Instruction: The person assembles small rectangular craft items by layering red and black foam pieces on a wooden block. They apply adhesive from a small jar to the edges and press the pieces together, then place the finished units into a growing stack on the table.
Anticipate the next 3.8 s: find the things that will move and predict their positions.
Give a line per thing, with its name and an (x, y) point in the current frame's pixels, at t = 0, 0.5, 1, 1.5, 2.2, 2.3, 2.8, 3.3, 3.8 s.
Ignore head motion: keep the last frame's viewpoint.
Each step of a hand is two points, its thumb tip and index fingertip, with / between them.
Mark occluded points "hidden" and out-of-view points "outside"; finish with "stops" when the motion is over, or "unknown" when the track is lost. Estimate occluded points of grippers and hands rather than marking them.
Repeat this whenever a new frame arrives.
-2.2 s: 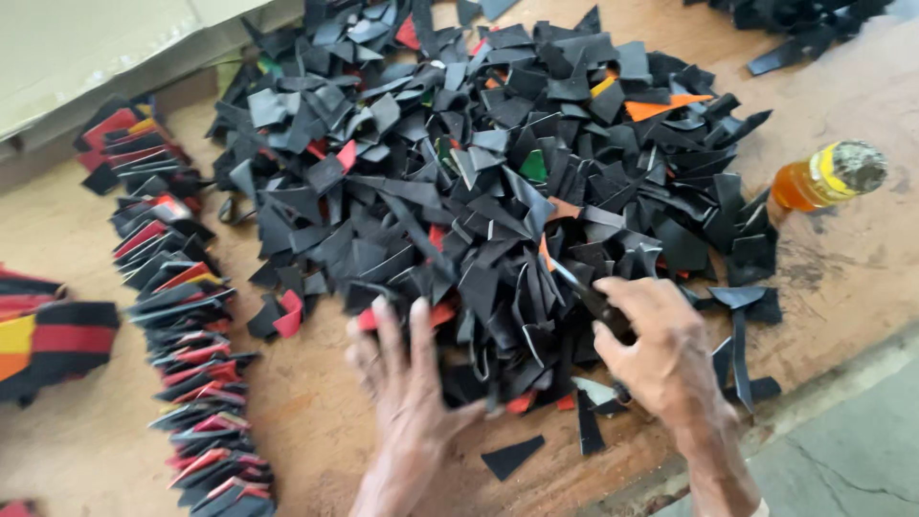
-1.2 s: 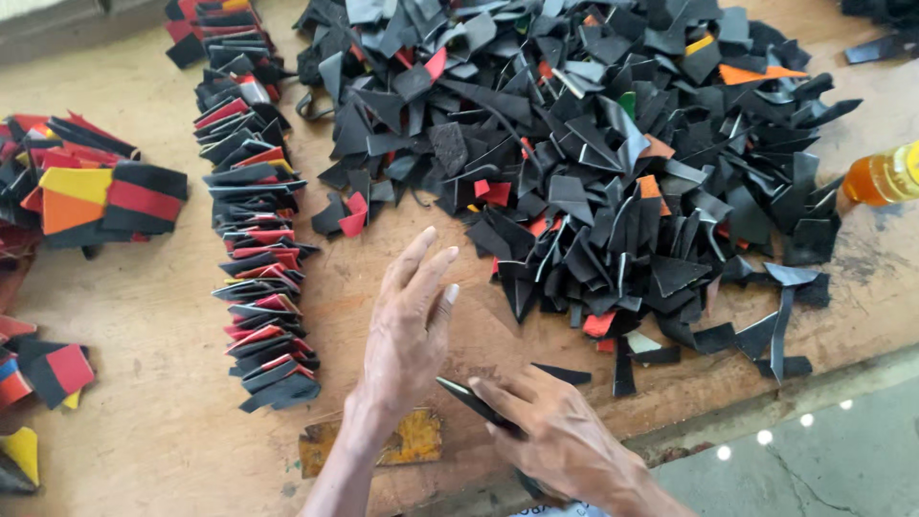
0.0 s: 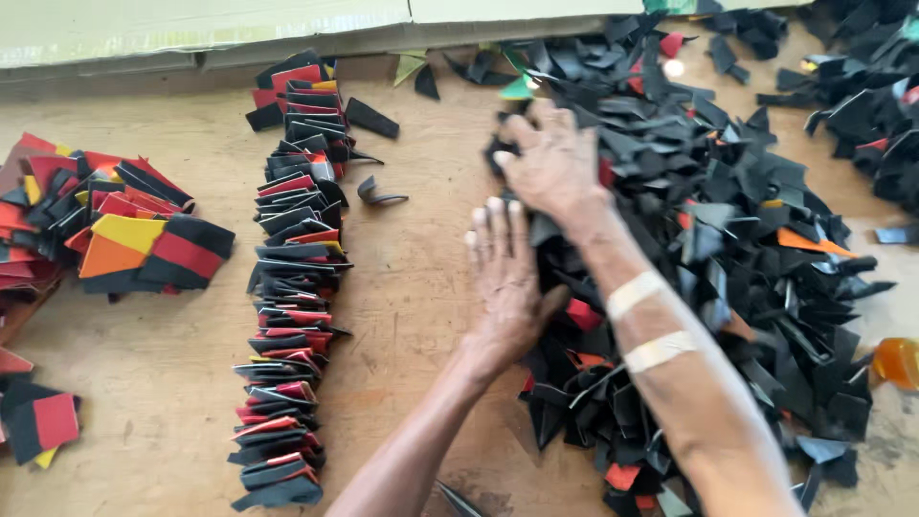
pile of black foam scraps: (682, 266) (689, 244) (689, 244) (689, 244) (684, 259) (700, 263) (744, 292) (726, 299) (739, 328)
left hand: (571, 291)/(512, 203) (517, 228)/(484, 187) (475, 176)/(430, 130) (484, 170)/(443, 127) (512, 233)/(497, 201) (540, 281)/(500, 214) (668, 364)/(603, 244) (605, 417)/(546, 291) (617, 417)/(621, 338)
right hand: (500, 159)/(510, 129) (448, 102)/(462, 92) (467, 82)/(450, 53) (461, 83)/(458, 89) (439, 151)/(438, 134) (439, 173)/(432, 137) (583, 198)/(597, 179) (571, 137)/(585, 114) (564, 265)/(564, 215)

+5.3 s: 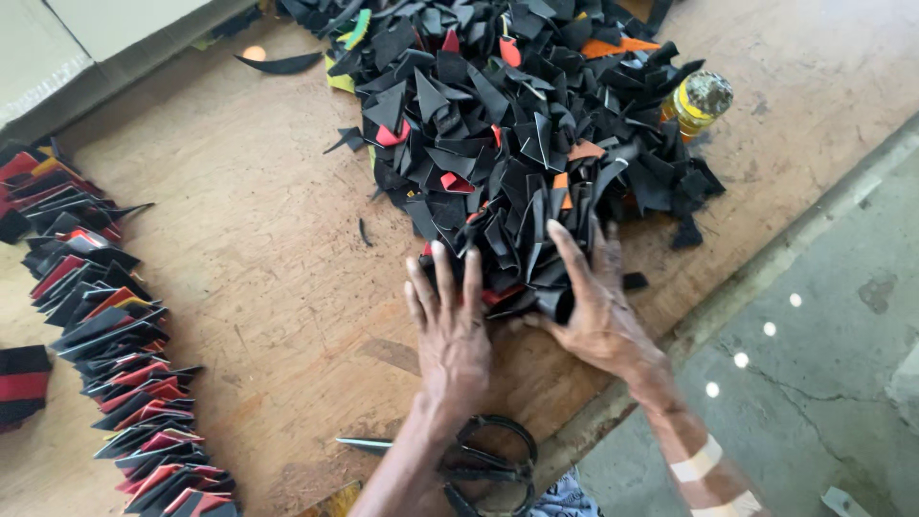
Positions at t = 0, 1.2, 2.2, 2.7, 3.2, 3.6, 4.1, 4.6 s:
pile of black foam scraps: (510, 144) (428, 106) (427, 50) (400, 56) (328, 101) (308, 116) (291, 151) (291, 151)
glass jar of amber glue: (689, 112) (689, 112) (689, 112) (689, 112) (689, 112) (689, 112) (689, 112) (729, 152)
crusty yellow jar lid: (705, 95) (705, 95) (705, 95) (705, 95) (705, 95) (705, 95) (705, 95) (737, 134)
left hand: (503, 320)/(473, 249) (547, 259)/(566, 200) (494, 196)/(481, 179) (574, 173)/(595, 126) (427, 205)/(417, 155) (376, 239)/(297, 203) (382, 314)/(354, 270) (439, 357)/(437, 325)
right hand: (523, 319)/(555, 221) (570, 196)/(593, 161) (571, 105)/(616, 76) (591, 73)/(620, 49) (395, 109)/(450, 47) (334, 183)/(384, 89) (524, 171)/(517, 136) (689, 194)/(717, 167)

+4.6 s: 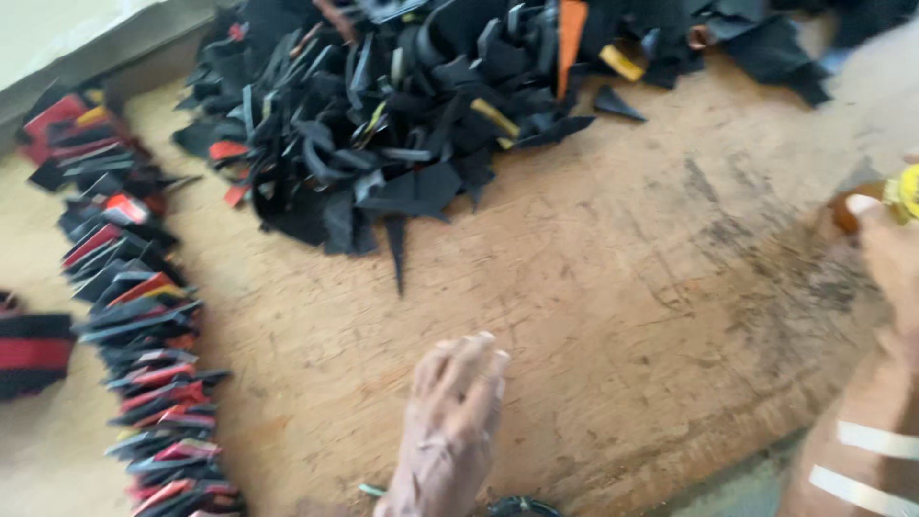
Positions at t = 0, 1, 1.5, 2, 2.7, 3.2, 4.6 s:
black-handled scissors: (503, 507) (503, 507) (503, 507) (503, 507) (503, 507) (503, 507) outside
glass jar of amber glue: (879, 204) (721, 360) (536, 422) (573, 429) (616, 438) (638, 397) (638, 397)
crusty yellow jar lid: (910, 191) (780, 377) (582, 419) (689, 416) (839, 412) (739, 338) (739, 338)
left hand: (493, 390)/(498, 355) outside/(490, 493) (517, 490)/(468, 431) (520, 456)/(513, 425) (652, 470)/(641, 410) (546, 509)/(532, 455) outside
right hand: (815, 247)/(865, 224) (698, 384)/(753, 324) (528, 447)/(541, 370) (471, 502)/(483, 497) (837, 451)/(844, 392) (682, 515)/(699, 498) outside

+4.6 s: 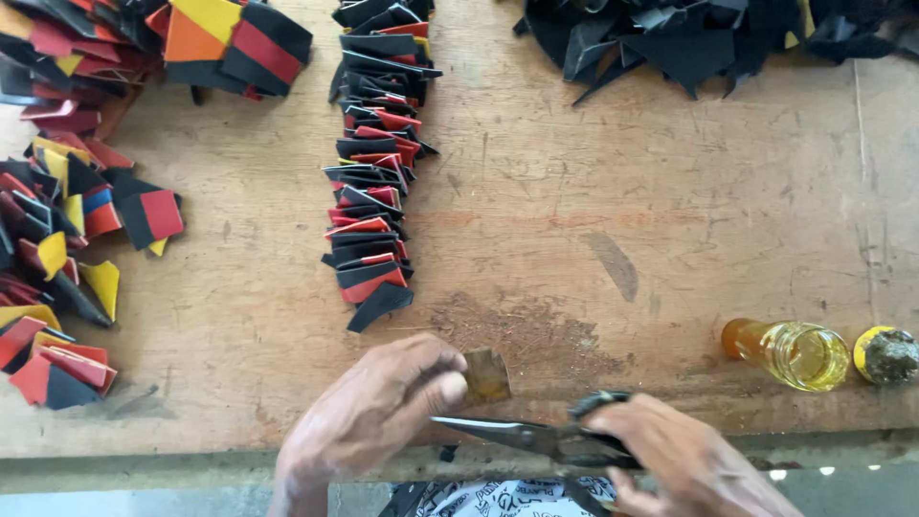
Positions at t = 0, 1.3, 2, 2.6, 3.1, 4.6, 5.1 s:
black-handled scissors: (553, 441) (365, 343) stops
glass jar of amber glue: (787, 352) (787, 352) (787, 352) (787, 352) (787, 352) (787, 352) (793, 334)
flat rusty yellow-brown strip: (481, 376) (237, 368) stops
row of stacked red and black foam pieces: (381, 101) (378, 82) (382, 62) (396, 71) (406, 71) (416, 61) (416, 61)
small black foam piece: (381, 306) (400, 297) (455, 276) (502, 258) (510, 253) (657, 275) (662, 283)
left hand: (450, 390)/(451, 374) (400, 314)/(331, 190) (455, 271)/(372, 178) (482, 292)/(442, 220) (484, 279)/(491, 236) (653, 285)/(672, 237) (659, 292)/(681, 249)
right hand: (614, 473)/(597, 417) (374, 89)/(363, 32) (469, 258)/(406, 177) (512, 273)/(534, 205) (526, 252)/(528, 224) (846, 411)/(897, 343) (780, 348)/(842, 300)

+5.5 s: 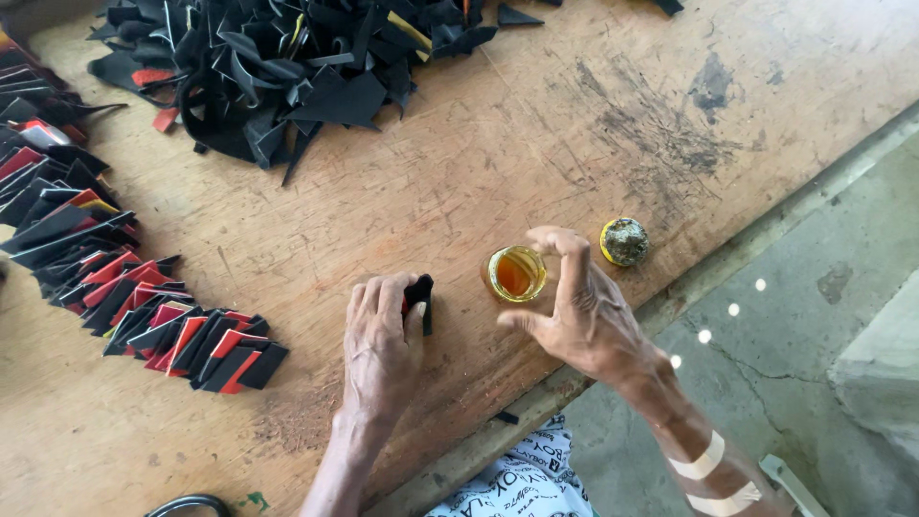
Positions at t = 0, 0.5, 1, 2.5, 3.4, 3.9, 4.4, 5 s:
small black foam piece: (421, 302) (420, 300) (427, 299) (463, 341) (449, 312) (432, 298) (442, 294) (441, 291)
small red and black foam piece: (406, 304) (405, 304) (407, 277) (399, 297) stops
left hand: (417, 310)/(411, 281) (417, 306)/(410, 276) (419, 308)/(423, 289) (459, 316)/(459, 290) (434, 313)/(435, 267) (423, 309)/(417, 262) (436, 317)/(428, 259) (434, 318)/(427, 255)
right hand: (505, 315)/(537, 240) (517, 325)/(513, 229) (531, 331)/(527, 274) (497, 396)/(477, 304) (485, 397)/(474, 317) (546, 344)/(537, 289) (524, 328)/(510, 277) (543, 360)/(542, 285)

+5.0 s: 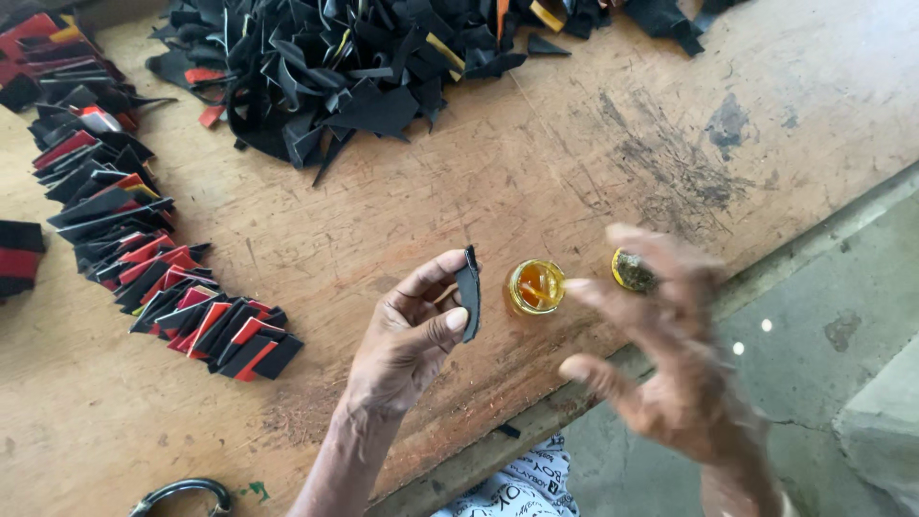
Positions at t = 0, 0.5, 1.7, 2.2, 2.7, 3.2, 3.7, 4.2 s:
small black foam piece: (468, 294) (468, 297) (487, 318) (486, 314) (478, 307) (462, 278) (583, 137) (598, 104)
left hand: (460, 318)/(460, 259) (460, 320)/(457, 258) (480, 344)/(481, 276) (482, 340)/(479, 273) (470, 332)/(473, 266) (464, 292)/(448, 236) (574, 150)/(581, 131) (595, 132)/(599, 120)
right hand: (561, 371)/(572, 298) (498, 414)/(490, 335) (516, 323)/(488, 263) (516, 334)/(479, 287) (507, 352)/(478, 301) (511, 417)/(487, 373) (580, 381)/(581, 337) (585, 345)/(591, 302)

